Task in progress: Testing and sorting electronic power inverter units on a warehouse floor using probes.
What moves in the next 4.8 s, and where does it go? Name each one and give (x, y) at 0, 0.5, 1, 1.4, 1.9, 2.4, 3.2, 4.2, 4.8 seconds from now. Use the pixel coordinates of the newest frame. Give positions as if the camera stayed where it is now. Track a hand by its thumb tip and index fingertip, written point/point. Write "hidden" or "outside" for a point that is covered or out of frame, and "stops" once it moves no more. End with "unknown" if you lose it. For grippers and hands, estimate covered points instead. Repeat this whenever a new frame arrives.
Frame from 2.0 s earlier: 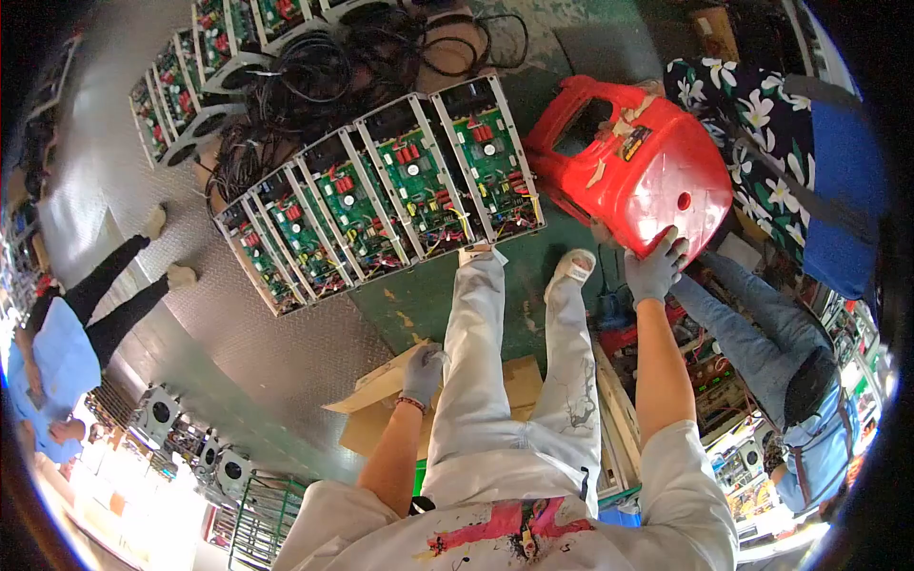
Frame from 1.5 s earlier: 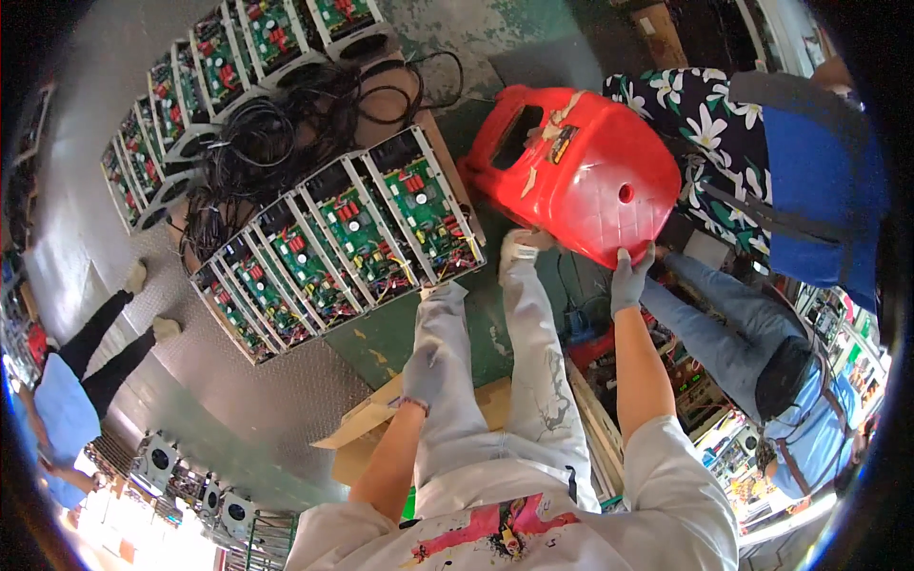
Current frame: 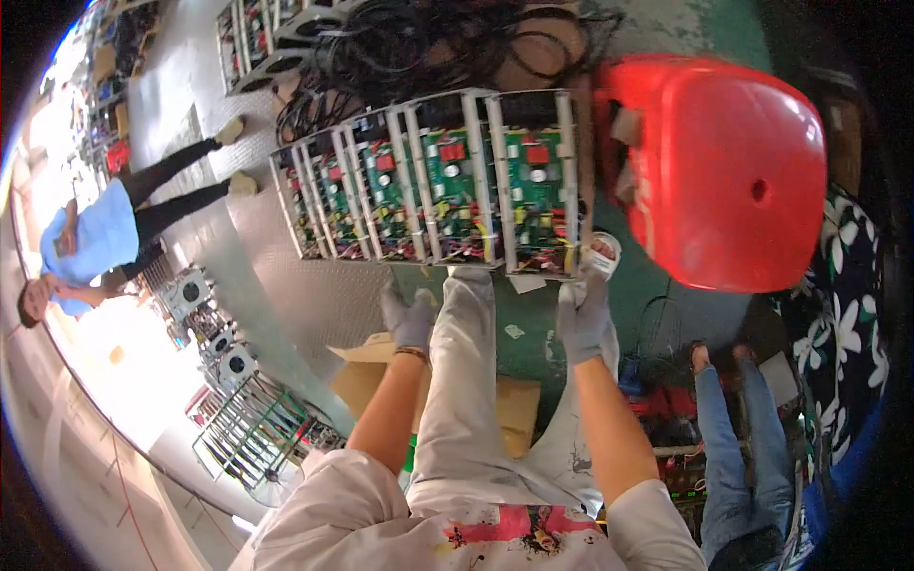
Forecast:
pair of open-frame inverter units: (317, 197) (319, 201) (316, 200) (304, 211) (294, 208) (277, 214) (287, 212) (295, 303) (318, 287)
pair of open-frame inverter units: (417, 183) (419, 187) (455, 183) (455, 184) (462, 183) (464, 179) stops
left hand: (421, 286)/(391, 274) (339, 215)/(315, 207) (335, 212)/(324, 207) (307, 224)/(299, 216) (289, 226)/(284, 217) (286, 230)/(270, 210) (296, 228)/(291, 211) (291, 314)/(288, 309) (320, 304)/(317, 306)
right hand: (571, 290)/(590, 265) (420, 215)/(427, 186) (434, 200)/(471, 179) (432, 202)/(460, 179) (435, 199)/(465, 178) (436, 195)/(464, 171) (391, 264)/(392, 245) (404, 317)/(408, 299) (453, 385)/(454, 358)

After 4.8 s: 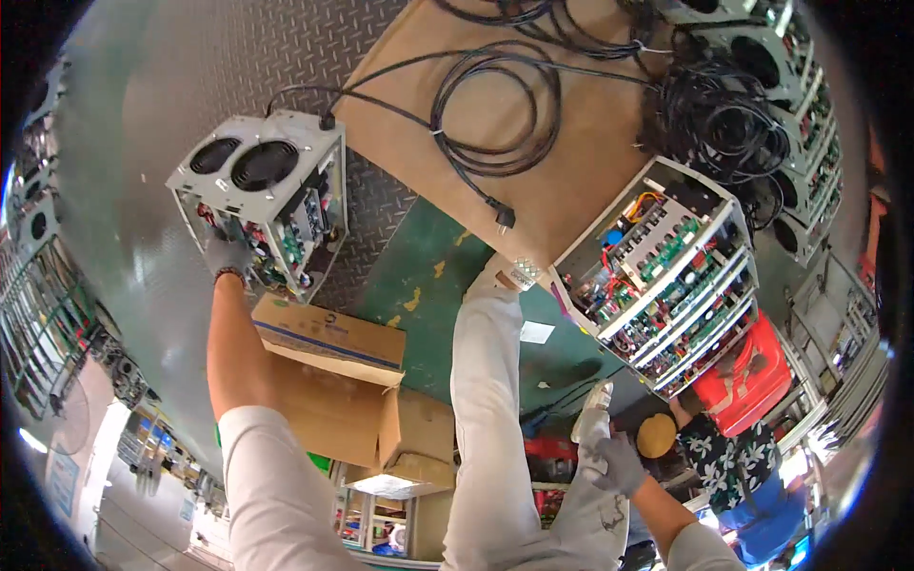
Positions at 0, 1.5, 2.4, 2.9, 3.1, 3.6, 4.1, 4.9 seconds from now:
pair of open-frame inverter units: (260, 203) (315, 261) (321, 296) stops
pair of open-frame inverter units: (650, 264) (650, 264) (653, 240) (553, 353) (510, 375) (444, 385) (427, 339) (416, 315)
left hand: (237, 229)/(226, 228) (328, 277)/(299, 258) (663, 284)/(662, 249) (566, 385)/(565, 359) (509, 413)/(513, 393) (442, 434)/(435, 424) (425, 369)/(418, 354) (408, 343)/(390, 326)
right hand: (585, 474)/(588, 448) (614, 424)/(620, 411) (665, 344)/(670, 342) (582, 446)/(587, 420) (567, 429)/(594, 395) (495, 424)/(514, 400) (478, 365)/(494, 348) (476, 343)/(502, 317)

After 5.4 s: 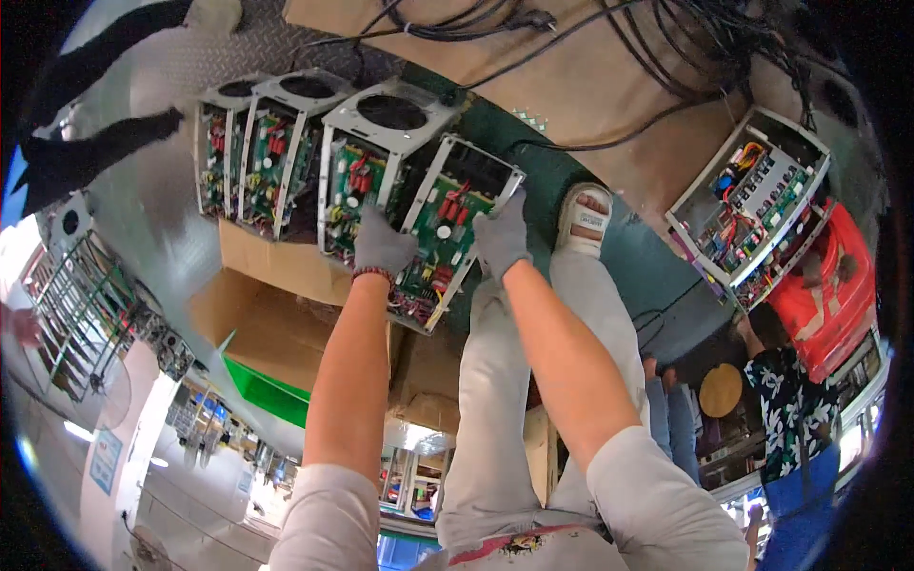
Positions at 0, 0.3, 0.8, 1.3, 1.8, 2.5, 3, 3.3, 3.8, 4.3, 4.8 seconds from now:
pair of open-frame inverter units: (414, 200) (426, 200) (436, 194) (426, 198) (419, 197) (374, 178) stops
open-frame inverter unit: (750, 203) (750, 203) (750, 203) (750, 203) (750, 203) (750, 203) (755, 194) (720, 146) (729, 147) (714, 157) (730, 168)
open cardboard box: (274, 307) (274, 307) (262, 322) (167, 337) (167, 337) (167, 337) hidden hidden hidden hidden hidden
coiled black power cord with plug: hidden hidden hidden hidden hidden hidden hidden hidden hidden (818, 153) (822, 133)
left hand: (404, 235)/(377, 215) (425, 234)/(405, 215) (346, 256)/(328, 231) (368, 352)/(332, 321) (403, 247)/(395, 229) (365, 230)/(347, 209) (735, 244)/(723, 215) (685, 172)/(681, 152) (728, 212)/(767, 143) (715, 220)/(745, 162) (720, 234)/(755, 183)
right hand: (485, 232)/(507, 203) (492, 222)/(513, 187) (495, 220)/(507, 205) (489, 228)/(495, 225) (462, 236)/(470, 232) (461, 250)/(470, 241) (723, 272)/(735, 258) (679, 249)/(691, 234) (692, 284)/(691, 269) (730, 264)/(716, 251) (781, 160)/(763, 158)

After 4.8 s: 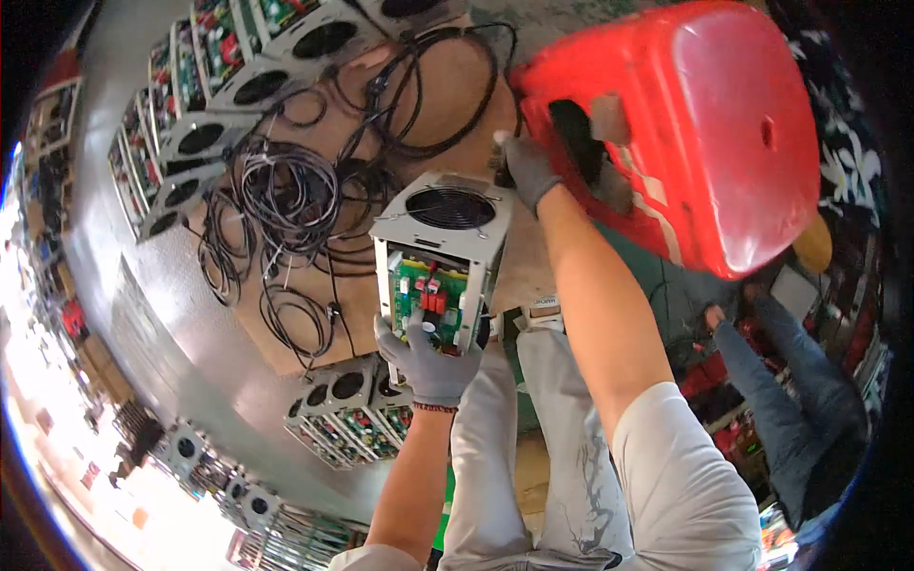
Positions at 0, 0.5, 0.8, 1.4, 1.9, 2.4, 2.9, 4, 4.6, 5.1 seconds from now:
open-frame inverter unit: (440, 271) (462, 300) (451, 288) (462, 266) (443, 262) (443, 262) (464, 273) (509, 254) stops
coiled black power cord with plug: (436, 93) (344, 121) (342, 259) (439, 451) (467, 461) (563, 412) (657, 385) (637, 339) stops
left hand: (462, 336)/(415, 306) (466, 376)/(419, 363) (465, 360)/(421, 341) (481, 305)/(440, 274) (377, 447)/(420, 422) (566, 475)/(560, 461) (431, 269)/(405, 263) (345, 340)/(324, 312) (382, 511)/(379, 498) (634, 331)/(638, 316)
right hand: (499, 134)/(498, 154) (551, 168)/(530, 171) (538, 347)/(536, 326) (579, 531)/(588, 514) (590, 470)/(595, 458) (581, 424)/(566, 408) (628, 444)/(627, 436) (574, 468)/(588, 451) (532, 568)/(526, 567) (744, 417)/(747, 430)

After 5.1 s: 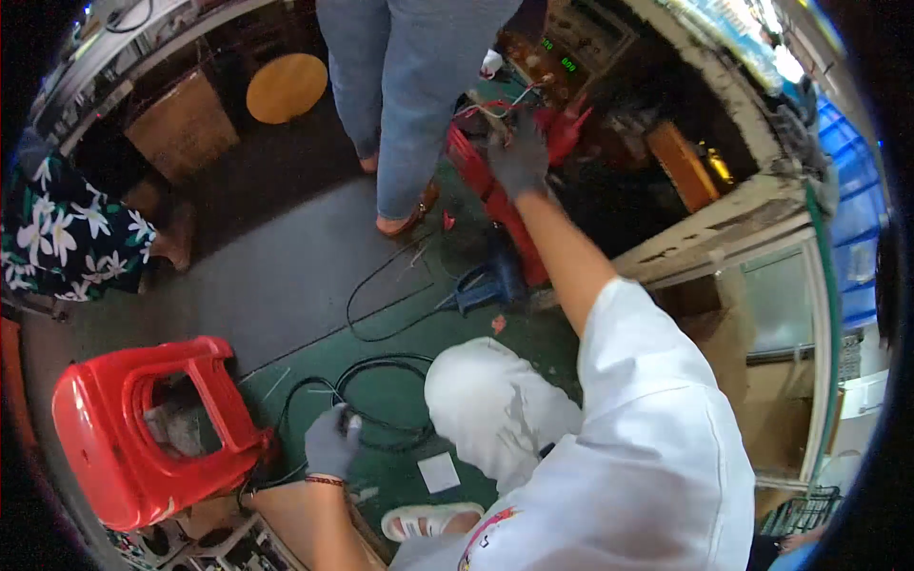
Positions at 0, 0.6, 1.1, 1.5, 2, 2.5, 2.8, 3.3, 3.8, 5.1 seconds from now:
red and white test probe: hidden hidden hidden hidden outside outside outside outside (653, 143) (573, 325)
red test lead with clip: (500, 111) (483, 70) (519, 82) (493, 109) (474, 127) (559, 136) (551, 122) (529, 155) (692, 218) outside
left hand: (355, 419)/(343, 408) (360, 411)/(353, 404) (356, 387)/(349, 377) (458, 197)/(440, 173) (485, 140)/(474, 133) (582, 152)/(553, 143) (577, 138)/(546, 134) (559, 174)/(526, 167) (731, 207)/(633, 218) outside
right hand: (490, 128)/(518, 106) (466, 77)/(468, 78) (522, 90)/(526, 90) (508, 120)/(513, 108) (639, 69)/(634, 40) outside outside outside (742, 180)/(708, 167) (565, 369)/(555, 356)

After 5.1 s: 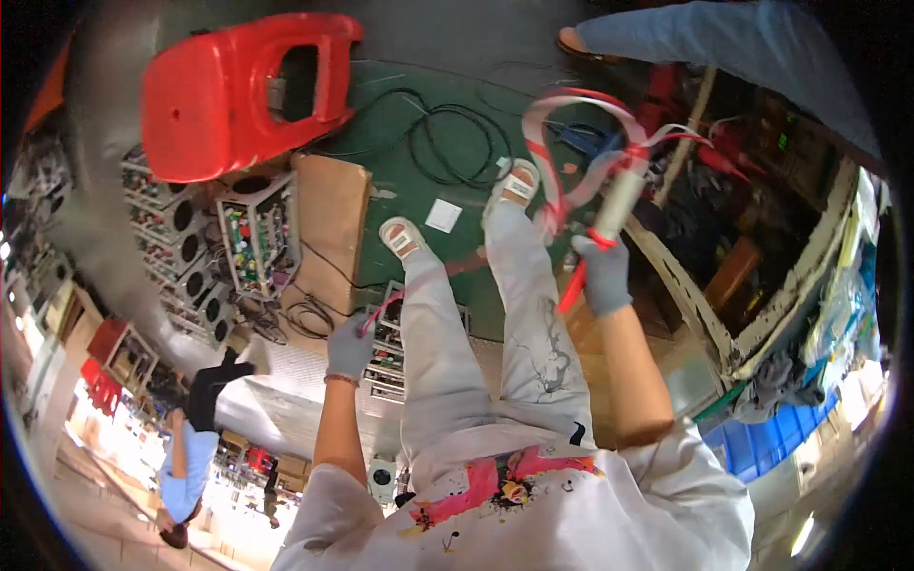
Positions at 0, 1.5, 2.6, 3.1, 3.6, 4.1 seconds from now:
open-frame inverter unit: (260, 236) (260, 236) (272, 207) (292, 212) (299, 216) (299, 216)
coiled black power cord with plug: (457, 146) (457, 146) (407, 142) (423, 151) (398, 177) (383, 172)
red and white test probe: (603, 231) (572, 162) (424, 155) stops
red test lead with clip: (371, 321) (377, 155) (393, 126) (428, 118) (421, 141) (423, 132)
left hand: (369, 328)/(367, 319) (374, 146)/(374, 135) (264, 212)/(255, 219) (296, 220)/(292, 229) (376, 180)/(379, 164) (367, 154)/(372, 144)
right hand: (577, 242)/(581, 231) (560, 172)/(563, 166) (393, 131)/(388, 117) (423, 123)/(419, 115) (421, 141)/(410, 141) (419, 144)/(419, 129)

